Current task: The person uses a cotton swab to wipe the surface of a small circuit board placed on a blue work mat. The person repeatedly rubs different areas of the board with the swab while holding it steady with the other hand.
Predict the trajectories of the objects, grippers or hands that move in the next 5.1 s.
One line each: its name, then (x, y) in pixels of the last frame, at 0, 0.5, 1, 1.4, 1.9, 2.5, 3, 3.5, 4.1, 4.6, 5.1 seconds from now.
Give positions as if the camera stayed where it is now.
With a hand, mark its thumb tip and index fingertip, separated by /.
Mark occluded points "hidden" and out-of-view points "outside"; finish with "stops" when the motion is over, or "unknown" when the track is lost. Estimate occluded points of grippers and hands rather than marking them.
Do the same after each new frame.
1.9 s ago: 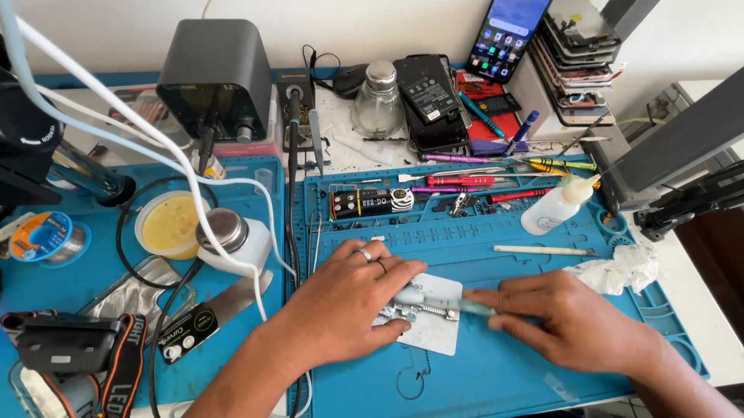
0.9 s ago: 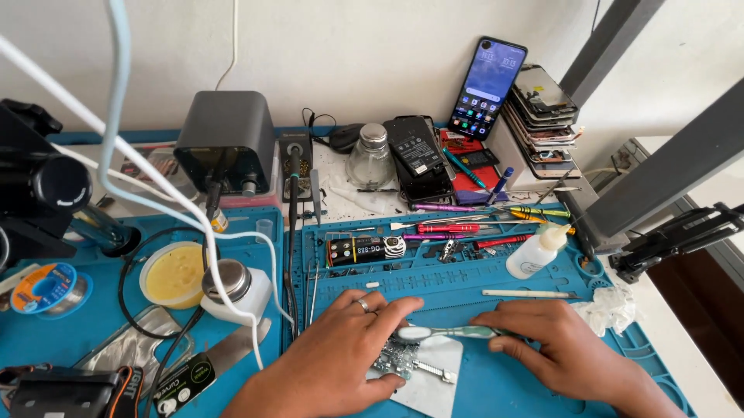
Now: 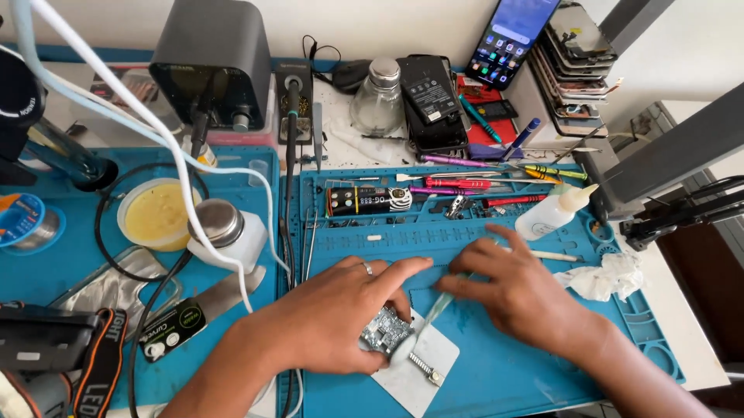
green and white toothbrush: (441, 305) (439, 307) (442, 295) (440, 310) (452, 284) (440, 291) (452, 265) (427, 283) (435, 268) (436, 265) (433, 290)
left hand: (385, 364)/(434, 262) (383, 368)/(432, 276) (377, 359)/(433, 283) (375, 362)/(433, 286) (377, 365)/(436, 281) (379, 395)/(432, 265) (367, 359)/(416, 272) (370, 356)/(419, 263) (375, 357)/(420, 258) stops
right hand: (485, 276)/(441, 284) (483, 276)/(441, 283) (492, 276)/(443, 276) (476, 277)/(440, 287) (501, 274)/(453, 268) (490, 278)/(443, 275) (479, 251)/(455, 249) (466, 274)/(431, 267) (481, 262)/(441, 251) (469, 257)/(439, 251) (451, 295)/(436, 278)

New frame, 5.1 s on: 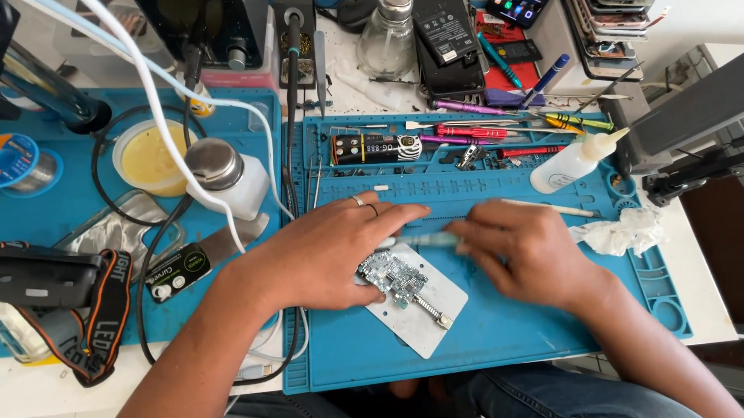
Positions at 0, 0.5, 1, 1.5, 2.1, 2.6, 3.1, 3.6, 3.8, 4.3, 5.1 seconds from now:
green and white toothbrush: (442, 240) (446, 278) (452, 268) (456, 256) (455, 261) (460, 262) (458, 277) (461, 285) (467, 284) (470, 278) (476, 261)
small circuit board clamped in a metal holder: (407, 290) (405, 277) (408, 274) (409, 273) (408, 275) (410, 276) (409, 276) (410, 277) (410, 276) (410, 277) (401, 255)
left hand: (381, 303)/(427, 207) (387, 298)/(416, 208) (376, 296)/(417, 218) (378, 294)/(417, 212) (386, 297)/(425, 222) (388, 298)/(431, 225) (391, 296)/(432, 229) (395, 298)/(430, 231) (399, 301)/(429, 232) (406, 302)/(434, 230) (403, 279)/(425, 206)
right hand: (460, 245)/(445, 228) (464, 295)/(440, 270) (474, 285)/(448, 257) (475, 274)/(454, 243) (481, 279)/(455, 251) (482, 281)/(459, 252) (481, 297)/(453, 268) (483, 303)/(455, 275) (493, 301)/(465, 276) (493, 296)/(468, 270) (499, 282)/(475, 252)

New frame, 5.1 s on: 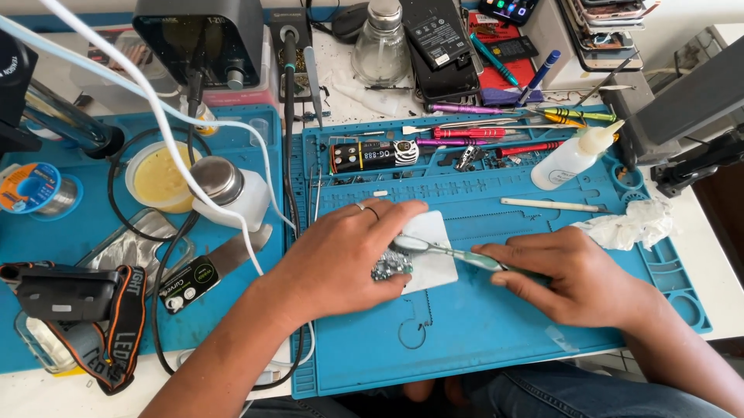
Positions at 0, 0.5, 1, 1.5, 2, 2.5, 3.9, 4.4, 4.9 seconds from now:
green and white toothbrush: (477, 260) (482, 240) (504, 238) (472, 315) (465, 311) (487, 314) (453, 337) (452, 341) (452, 372)
small circuit board clamped in a metal holder: (401, 258) (394, 253) (400, 286) (397, 291) (401, 294) (406, 292) stops
left hand: (404, 281)/(423, 208) (409, 277)/(403, 189) (403, 229)/(405, 217) (393, 209)/(403, 220) (399, 218)/(406, 213) (401, 220)/(401, 202) (402, 220)/(408, 230) (402, 222)/(410, 226) (403, 223)/(411, 234)
right hand: (500, 280)/(475, 251) (501, 267)/(477, 226) (529, 269)/(505, 225) (531, 353)/(470, 311) (512, 352)/(460, 305) (527, 356)/(484, 308) (509, 383)/(450, 332) (494, 386)/(451, 337) (499, 398)/(454, 364)

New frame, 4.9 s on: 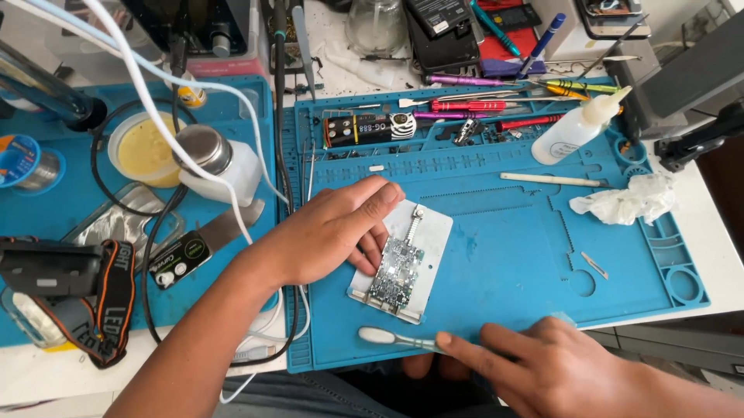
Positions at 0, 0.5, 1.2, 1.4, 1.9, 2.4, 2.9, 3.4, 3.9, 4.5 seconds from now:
green and white toothbrush: (446, 346) (468, 263) (467, 269) (447, 330) (464, 266) (445, 332) (444, 317) (442, 337) (449, 321) (465, 285)
small circuit board clamped in a metal holder: (400, 261) (400, 263) (397, 286) (396, 285) (403, 268) stops
left hand: (397, 192)/(406, 207) (398, 194)/(409, 205) (404, 208)/(414, 217) (404, 204)/(415, 211) (398, 192)/(408, 200) (399, 195)/(403, 187) (397, 196)/(405, 186) (401, 202)/(408, 184) (414, 261)/(409, 188) (407, 261)/(413, 191)
right hand: (492, 371)/(448, 338) (498, 306)/(467, 258) (496, 313)/(468, 265) (481, 369)/(448, 327) (493, 309)/(464, 262) (486, 368)/(447, 329) (480, 366)/(447, 314) (471, 386)/(446, 330) (490, 364)/(453, 318) (491, 334)/(467, 281)

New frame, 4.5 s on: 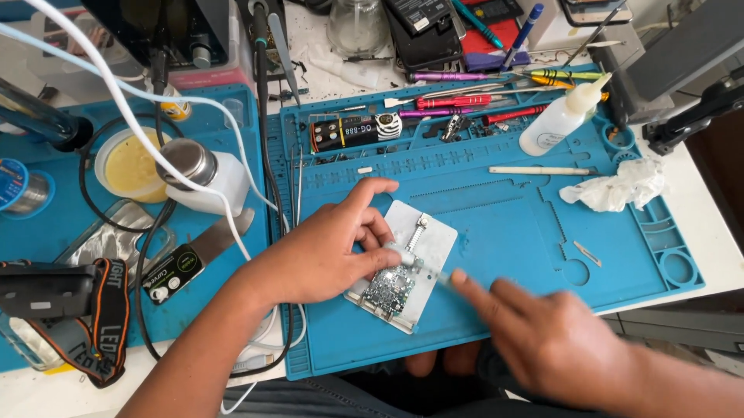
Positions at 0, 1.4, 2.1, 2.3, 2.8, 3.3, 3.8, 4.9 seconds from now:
green and white toothbrush: (460, 281) (460, 283) (467, 268) (465, 272) (465, 269) (462, 287) (468, 292) (475, 263)
left hand: (400, 262)/(402, 191) (390, 212)/(406, 195) (392, 214)/(410, 200) (392, 214)/(411, 202) (390, 213)/(410, 199) (390, 216)/(411, 204) (393, 220)/(411, 206) (392, 221)/(412, 206)
right hand: (490, 328)/(462, 277) (489, 326)/(459, 278) (500, 309)/(467, 263) (500, 316)/(465, 268) (492, 312)/(463, 263) (496, 329)/(460, 282) (503, 338)/(471, 290) (495, 283)/(478, 245)

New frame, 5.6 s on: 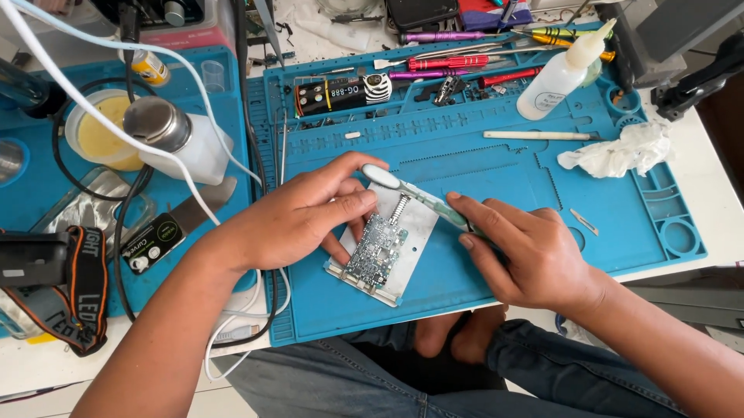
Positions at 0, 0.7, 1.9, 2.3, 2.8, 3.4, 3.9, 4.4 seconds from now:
green and white toothbrush: (451, 215) (453, 246) (493, 241) (464, 279) (484, 253) (488, 273) (481, 282) (475, 285)
small circuit board clamped in a metal holder: (384, 242) (386, 236) (413, 223) (411, 222) (413, 225) (417, 228) stops
left hand: (371, 195)/(395, 172) (365, 178)/(391, 174) (390, 159)/(410, 181) (388, 166)/(411, 186) (391, 170)/(414, 191) (394, 174)/(414, 200) (393, 178)/(414, 196) (392, 179)/(418, 191)
right hand: (469, 236)/(454, 197) (473, 275)/(453, 227) (526, 274)/(495, 234) (505, 312)/(466, 271) (521, 287)/(488, 248) (525, 311)/(489, 267) (522, 310)/(478, 269) (518, 314)/(474, 270)

